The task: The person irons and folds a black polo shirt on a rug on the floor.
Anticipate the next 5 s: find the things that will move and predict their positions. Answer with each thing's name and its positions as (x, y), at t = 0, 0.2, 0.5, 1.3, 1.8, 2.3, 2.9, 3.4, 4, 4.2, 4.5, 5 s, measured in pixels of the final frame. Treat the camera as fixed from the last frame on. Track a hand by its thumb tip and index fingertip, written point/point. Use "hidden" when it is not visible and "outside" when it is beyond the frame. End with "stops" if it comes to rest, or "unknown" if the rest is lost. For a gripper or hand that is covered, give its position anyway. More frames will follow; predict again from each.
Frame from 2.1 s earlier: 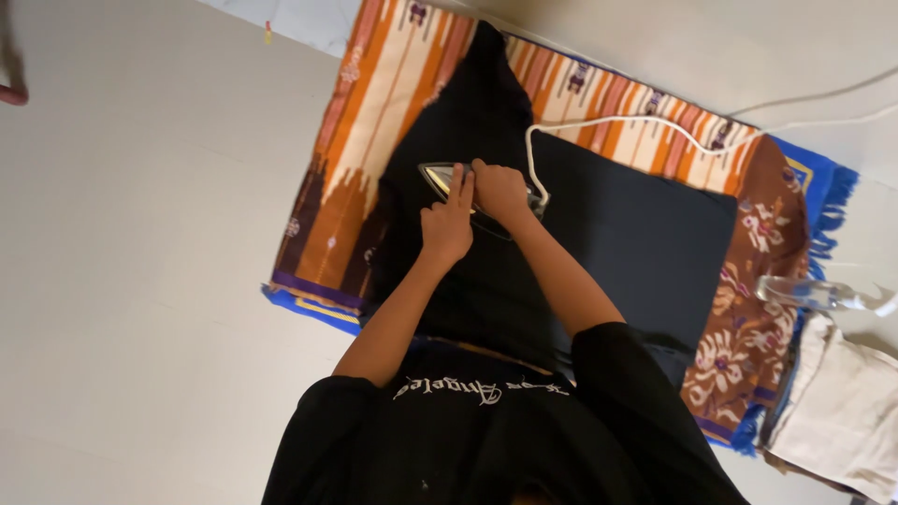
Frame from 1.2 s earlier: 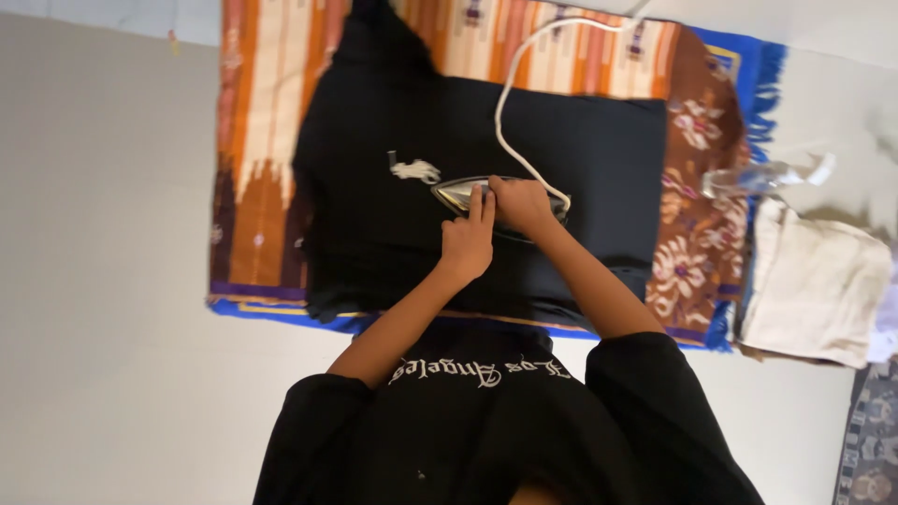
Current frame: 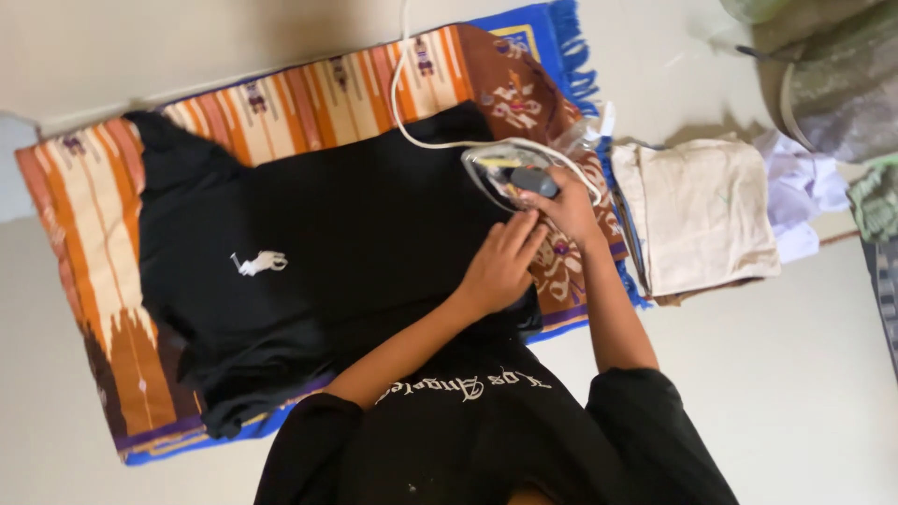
electric iron with white cord: (516, 174) (574, 201) (587, 213) (589, 219) (549, 202) stops
black polo shirt with white logo: (323, 252) (323, 252) (323, 252) (323, 252) (323, 252) (323, 252) (293, 215) (303, 234) (225, 279) (186, 283) (85, 364) (88, 463)
left hand: (526, 269)/(541, 227) (577, 272)/(599, 236) (595, 284)/(620, 259) (564, 297)/(592, 279) (435, 246)/(429, 205) (256, 276)/(211, 262) (223, 306)/(166, 307) (227, 297)/(234, 294) (88, 308)/(75, 286) outside outside outside
right hand: (522, 196)/(536, 181) (593, 212)/(588, 205) (598, 243)/(600, 234) (584, 249)/(613, 247) (452, 232)/(461, 221) (240, 246)/(233, 238) (187, 242)/(144, 228) (178, 210)/(173, 189) (285, 228)/(265, 207) (306, 252)/(310, 230) (330, 328)/(327, 305) (392, 305)/(411, 293)

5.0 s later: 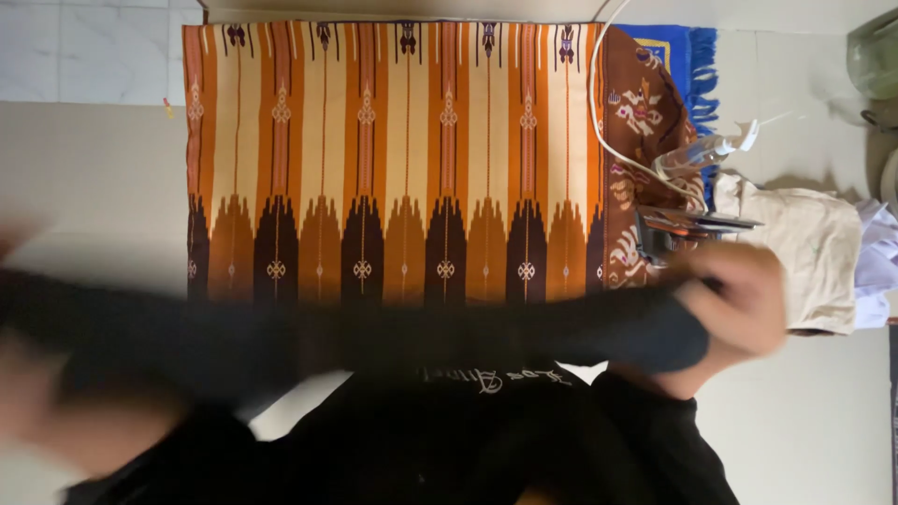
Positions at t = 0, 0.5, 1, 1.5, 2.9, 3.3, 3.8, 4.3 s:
black polo shirt with white logo: (358, 339) (370, 227) (369, 218) (364, 216) (361, 186) stops
clear spray bottle with white nozzle: (704, 151) (704, 151) (704, 151) (704, 151) (704, 151) (704, 151) (704, 151) (665, 137)
left hand: (95, 174)/(82, 170) (331, 121)/(316, 112) (467, 158)/(463, 127) (481, 149)/(477, 132) (485, 165)/(487, 136) (491, 143)/(488, 123) (676, 149)/(707, 112) (686, 139)/(705, 124)
right hand: (652, 287)/(656, 280) (509, 176)/(521, 171) (528, 196)/(540, 187) (542, 178)/(556, 179) (474, 213)/(497, 184) (478, 219)/(501, 189) (602, 179)/(631, 166) (700, 105)/(752, 121)

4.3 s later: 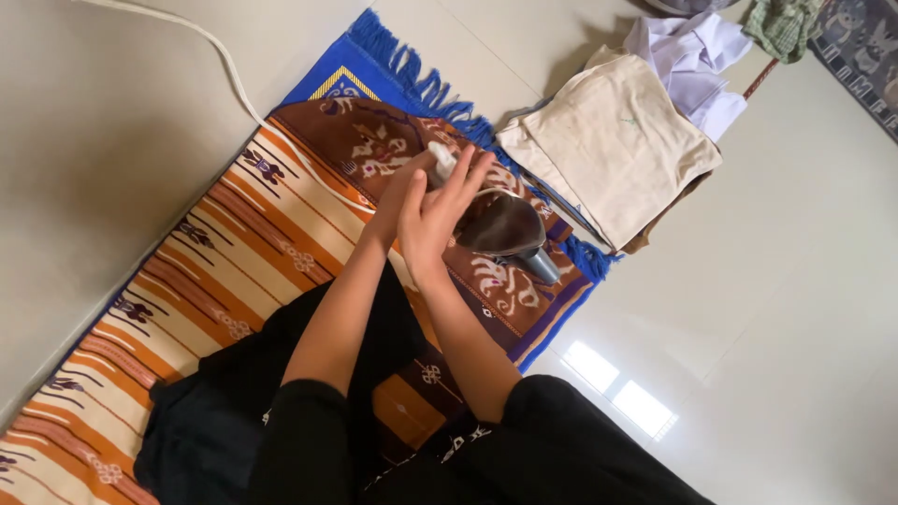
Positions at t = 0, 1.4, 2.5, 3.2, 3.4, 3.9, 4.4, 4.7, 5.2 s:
electric iron with white cord: (505, 231) (505, 231) (505, 231) (505, 231) (505, 231) (505, 231) (505, 231) (505, 231) (478, 244)
clear spray bottle with white nozzle: (442, 168) (454, 427) (566, 368) (613, 249) (616, 226) (625, 213) (604, 210) stops
left hand: (448, 184)/(451, 152) (460, 424)/(418, 395) (561, 389)/(558, 352) (614, 266)/(619, 235) (614, 245)/(619, 213) (622, 232)/(621, 192) (604, 289)/(590, 250) (545, 324)/(533, 286) (532, 329)/(496, 276)
right hand: (420, 172)/(472, 146) (393, 415)/(403, 402) (547, 368)/(564, 334) (606, 255)/(625, 224) (608, 233)/(624, 204) (611, 219)/(638, 182) (602, 263)/(646, 241) (529, 283)/(558, 254) (487, 270)/(499, 252)

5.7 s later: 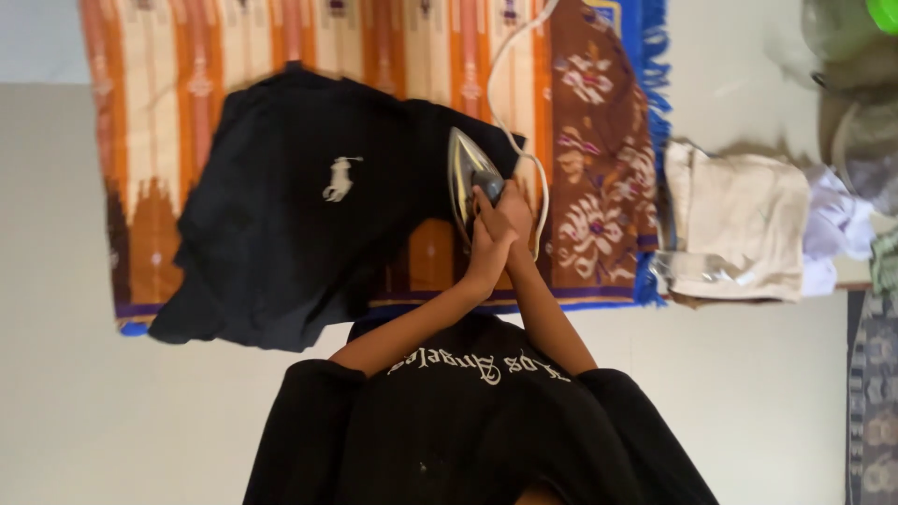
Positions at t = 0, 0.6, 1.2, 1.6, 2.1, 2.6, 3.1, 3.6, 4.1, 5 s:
electric iron with white cord: (477, 188) (474, 184) (471, 180) (471, 166) (469, 180) (472, 178) (466, 168) (485, 197) (489, 158) (518, 180)
left hand: (513, 232)/(493, 205) (496, 205)/(475, 179) (431, 127)/(426, 111) (426, 132)/(419, 125) (430, 121)/(427, 115) (436, 116)/(430, 112) (437, 121)/(430, 121) (434, 114)/(433, 112) (438, 128)/(428, 114) (440, 164)/(445, 118)
right hand: (476, 189)/(502, 192) (468, 172)/(492, 175) (465, 172)/(486, 176) (465, 153)/(488, 156) (463, 172)/(484, 176) (468, 169)/(490, 169) (462, 157)/(483, 162) (481, 190)/(502, 190) (485, 150)/(509, 147) (516, 166)/(542, 164)

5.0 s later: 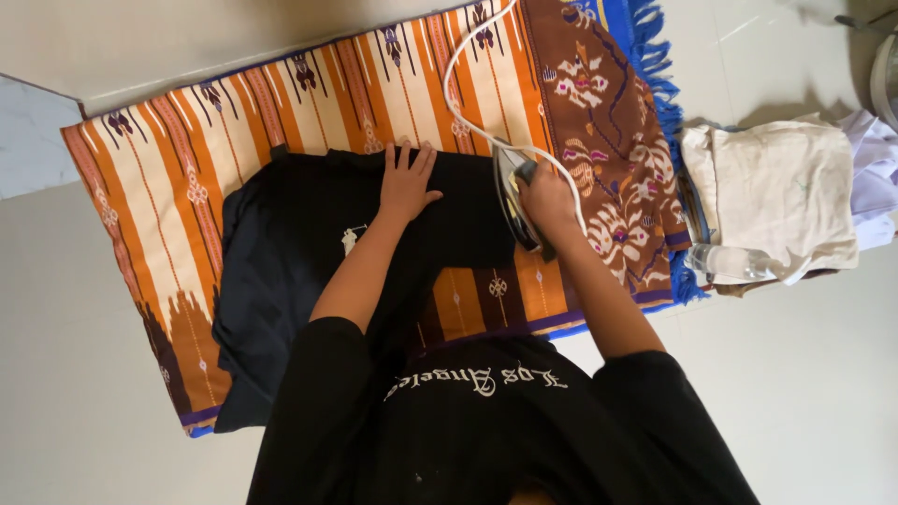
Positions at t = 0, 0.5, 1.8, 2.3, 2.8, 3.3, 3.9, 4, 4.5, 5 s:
electric iron with white cord: (522, 194) (529, 207) (534, 235) (531, 229) (522, 220) (517, 231) (515, 235) (517, 237) (530, 228) (541, 210)
black polo shirt with white logo: (337, 267) (337, 267) (363, 272) (363, 264) stops
left hand: (440, 196)/(433, 149) (440, 215)/(439, 175) (434, 298)/(438, 287) (433, 281)/(431, 270) (424, 236)/(419, 198) (424, 240)/(420, 219) (430, 317)/(438, 292) (429, 319)/(437, 295) (427, 309)/(436, 283) (424, 303)/(429, 282)
right hand: (517, 180)/(542, 171) (527, 192)/(552, 171) (525, 247)/(536, 226) (529, 236)/(526, 228) (523, 229)/(520, 224) (520, 229)/(509, 226) (517, 236)/(506, 235) (519, 236)/(507, 233) (536, 226)/(520, 224) (535, 223)/(538, 204)

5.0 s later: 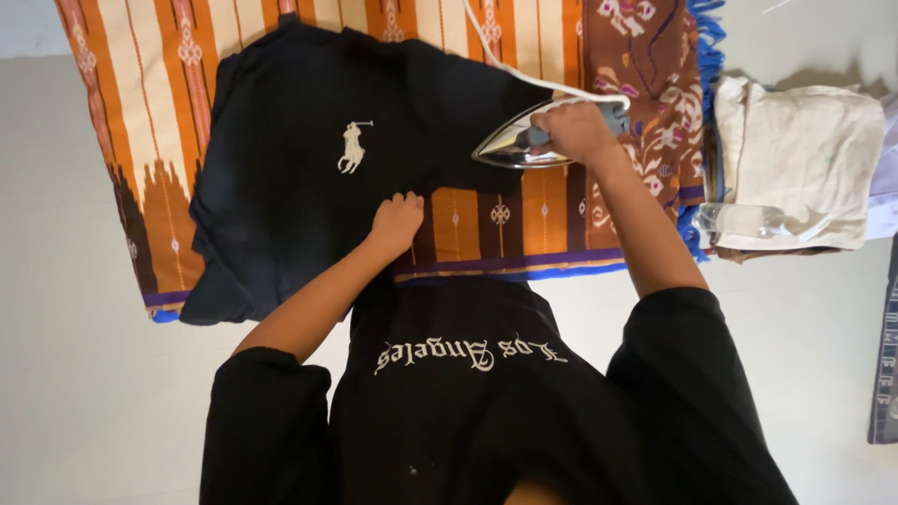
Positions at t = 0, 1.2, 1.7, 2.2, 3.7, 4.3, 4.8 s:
electric iron with white cord: (542, 136) (550, 107) (534, 123) (510, 84) (485, 109) (506, 93) (491, 92)
left hand: (404, 222)/(413, 201) (454, 86)/(458, 52) (428, 53)/(422, 31) (431, 57)/(419, 46) (428, 73)/(428, 54) (533, 137)/(531, 93) (522, 133)/(516, 90)
right hand: (533, 150)/(540, 129) (547, 87)/(575, 78) (529, 112)/(555, 107) (503, 63)/(528, 54) (479, 91)/(507, 87) (498, 99)/(525, 99) (491, 69)/(518, 68)

